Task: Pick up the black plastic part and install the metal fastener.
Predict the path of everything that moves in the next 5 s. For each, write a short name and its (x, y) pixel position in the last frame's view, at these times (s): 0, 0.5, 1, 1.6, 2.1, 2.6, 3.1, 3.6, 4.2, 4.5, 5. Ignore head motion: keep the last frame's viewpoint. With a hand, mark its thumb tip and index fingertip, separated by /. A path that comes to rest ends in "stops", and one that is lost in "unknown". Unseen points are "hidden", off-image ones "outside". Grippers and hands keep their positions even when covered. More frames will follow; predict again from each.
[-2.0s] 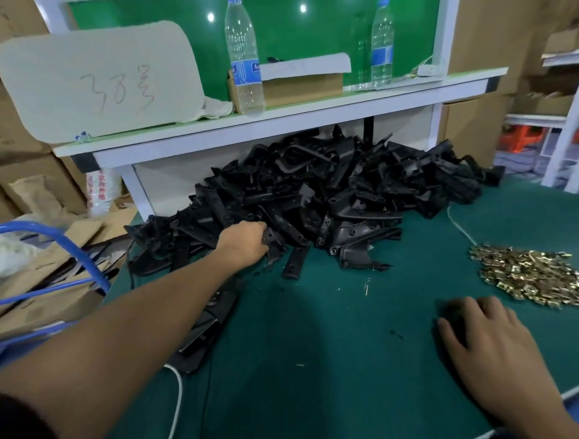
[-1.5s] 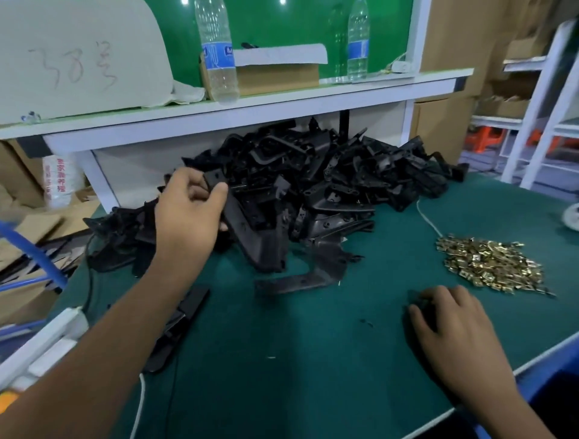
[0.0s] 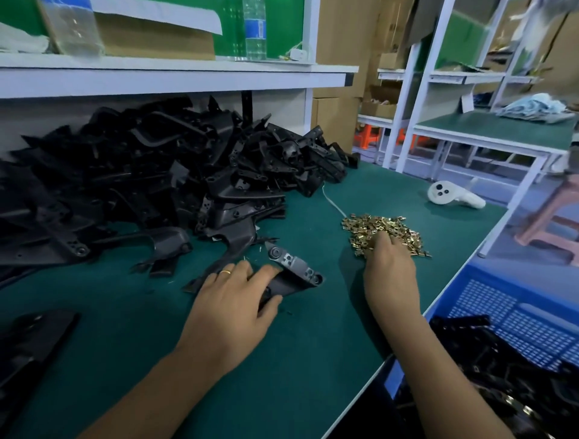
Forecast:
black plastic bracket: (286, 275) (292, 283) (285, 276) (281, 282) (286, 285) (285, 284) (283, 280) (283, 284) stops
brass clip fastener: hidden (342, 276) (329, 275) (313, 273) (307, 280) (305, 283) (302, 282) (303, 284) (298, 285) (300, 289) (299, 291)
left hand: (277, 294)/(273, 272) (312, 309)/(277, 304) (299, 284)/(271, 298) (312, 305)/(278, 302) (312, 309)/(283, 300) (313, 310)/(285, 296) (307, 308)/(276, 297) (307, 309)/(275, 300) (304, 310)/(274, 303) (307, 314)/(277, 308) (306, 316)/(268, 306)
right hand: (383, 260)/(379, 257) (344, 275)/(343, 270) (331, 280)/(330, 256) (316, 274)/(313, 263) (311, 280)/(312, 267) (310, 283)/(310, 271) (308, 281)/(313, 263) (305, 283)/(310, 277) (301, 283)/(302, 280) (303, 287)/(304, 285) (305, 288)/(304, 290)

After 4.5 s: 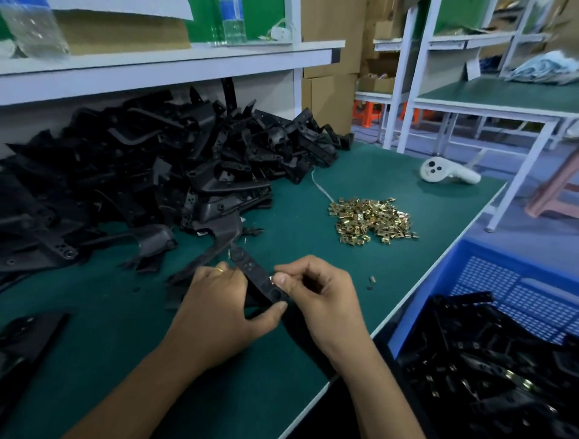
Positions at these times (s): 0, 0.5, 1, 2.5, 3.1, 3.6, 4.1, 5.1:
black plastic bracket: (255, 279) (258, 279) (255, 269) (250, 269) (249, 269) (249, 270) (259, 273) (260, 272)
brass clip fastener: hidden hidden hidden (341, 256) (333, 264) (327, 265) (260, 259) (256, 267)
left hand: (282, 303)/(252, 299) (282, 305)/(247, 297) (280, 289)/(248, 287) (272, 284)/(252, 288) (272, 281)/(253, 282) (272, 282)/(252, 288) (276, 284)/(255, 272) (263, 293)/(255, 281)
right hand: (276, 278)/(276, 276) (279, 279)/(277, 280) (286, 281)/(268, 267) (339, 260)/(341, 253) (337, 268)/(331, 256) (331, 268)/(330, 264) (267, 260)/(259, 251) (256, 281)/(254, 266)

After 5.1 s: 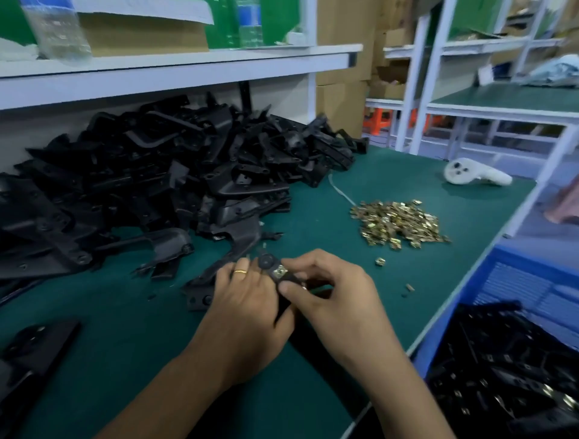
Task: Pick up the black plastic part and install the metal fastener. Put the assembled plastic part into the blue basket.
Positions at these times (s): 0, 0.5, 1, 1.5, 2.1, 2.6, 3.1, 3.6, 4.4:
black plastic bracket: (284, 277) (559, 279) hidden hidden hidden hidden hidden hidden hidden
black plastic bracket: (242, 237) (242, 237) (242, 237) (244, 246) (284, 282) (291, 282) (303, 279) (308, 290) (297, 296)
brass clip fastener: (380, 262) (380, 262) (380, 262) (380, 262) hidden hidden (313, 265) (315, 274) (309, 278)
right hand: (281, 286)/(279, 270) outside (423, 235)/(416, 260) (366, 268)/(378, 244) (380, 279)/(378, 264) (308, 276)/(312, 259) (320, 269)/(323, 258) (325, 275)/(313, 265) (363, 258)/(366, 253)

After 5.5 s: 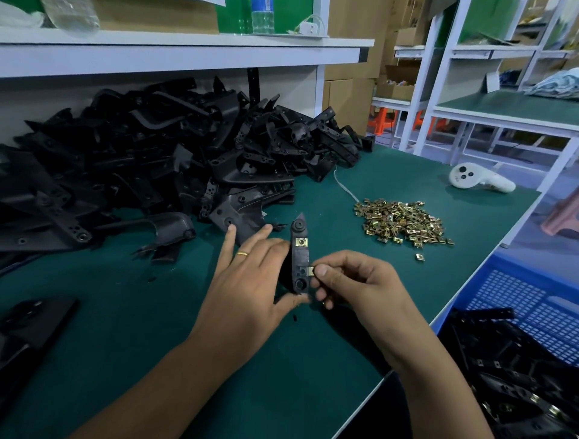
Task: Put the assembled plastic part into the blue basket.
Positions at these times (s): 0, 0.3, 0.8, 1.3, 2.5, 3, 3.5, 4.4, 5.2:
black plastic bracket: (297, 258) (298, 259) (305, 263) (302, 261) (262, 241) (288, 253) (286, 250) (286, 247) (273, 245)
brass clip fastener: (301, 242) (303, 244) (310, 247) (307, 246) (260, 222) (289, 236) (288, 234) (288, 232) (271, 231)
brass clip fastener: (311, 271) (310, 273) (319, 283) hidden (324, 290) (332, 253) (306, 261) (302, 259) (282, 259)
left hand: (310, 295)/(287, 249) (309, 295)/(289, 249) (323, 300)/(305, 247) (311, 294)/(295, 251) (289, 263)/(255, 249) (308, 284)/(278, 245) (304, 282)/(276, 244) (298, 281)/(272, 244) (279, 279)/(259, 251)
right hand: (320, 271)/(314, 275) (317, 273)/(311, 277) (329, 291)/(315, 285) (312, 281)/(308, 281) (327, 291)/(332, 288) (335, 258)/(325, 247) (313, 259)/(311, 259) (306, 257)/(310, 255) (283, 271)/(283, 260)

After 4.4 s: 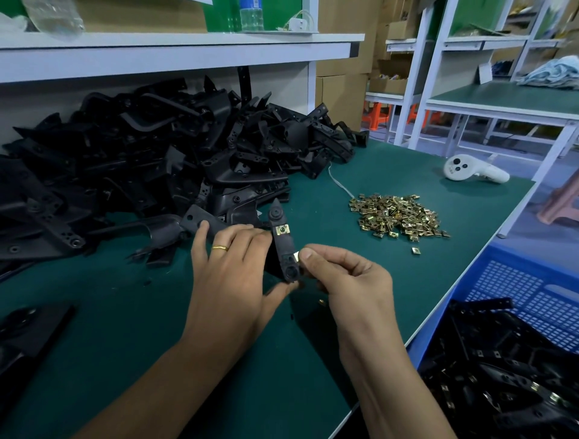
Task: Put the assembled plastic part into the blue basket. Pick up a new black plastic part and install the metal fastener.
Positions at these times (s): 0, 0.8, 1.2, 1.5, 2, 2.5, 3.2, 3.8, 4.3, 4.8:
black plastic bracket: (280, 245) (267, 244) (373, 221) outside hidden hidden hidden hidden hidden hidden
black plastic bracket: hidden hidden hidden hidden (251, 218) (246, 221) (318, 266) (312, 259) (309, 260) (313, 267)
brass clip fastener: (282, 230) (264, 230) (391, 197) hidden hidden hidden hidden hidden hidden hidden
brass clip fastener: (297, 257) (276, 258) hidden hidden hidden hidden hidden hidden hidden hidden
brass clip fastener: (415, 251) (415, 251) (415, 251) (415, 251) (415, 251) (415, 251) hidden hidden hidden (337, 249)
left hand: (294, 279)/(267, 243) (275, 278)/(254, 251) (294, 270)/(262, 207) unknown
right hand: (301, 255)/(304, 252) (278, 270)/(278, 258) (393, 227)/(407, 220) (477, 278)/(484, 282) (328, 243)/(338, 249) (266, 236)/(268, 229) (378, 252)/(375, 259) (388, 254)/(395, 254) (344, 252)/(335, 231) (347, 254)/(340, 252)

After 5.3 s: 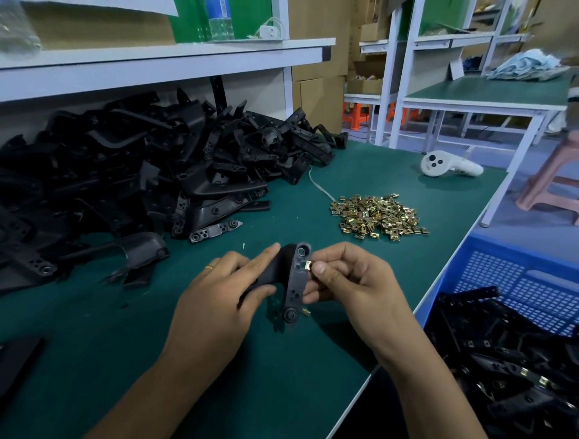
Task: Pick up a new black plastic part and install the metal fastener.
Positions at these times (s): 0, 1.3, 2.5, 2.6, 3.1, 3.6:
black plastic bracket: (290, 279) (287, 279) (265, 251) stops
brass clip fastener: (308, 265) (300, 269) (269, 234) (269, 235) (266, 230) (265, 232)
brass clip fastener: hidden hidden (299, 251) (285, 255) (281, 261) (281, 263)
left hand: (269, 288)/(274, 242) (266, 289)/(267, 245) (250, 266)/(240, 220) stops
right hand: (318, 266)/(313, 266) (377, 244)/(380, 236) (302, 257)/(303, 248) (290, 260)/(288, 253) (289, 262)/(282, 258) (292, 265)/(286, 263)

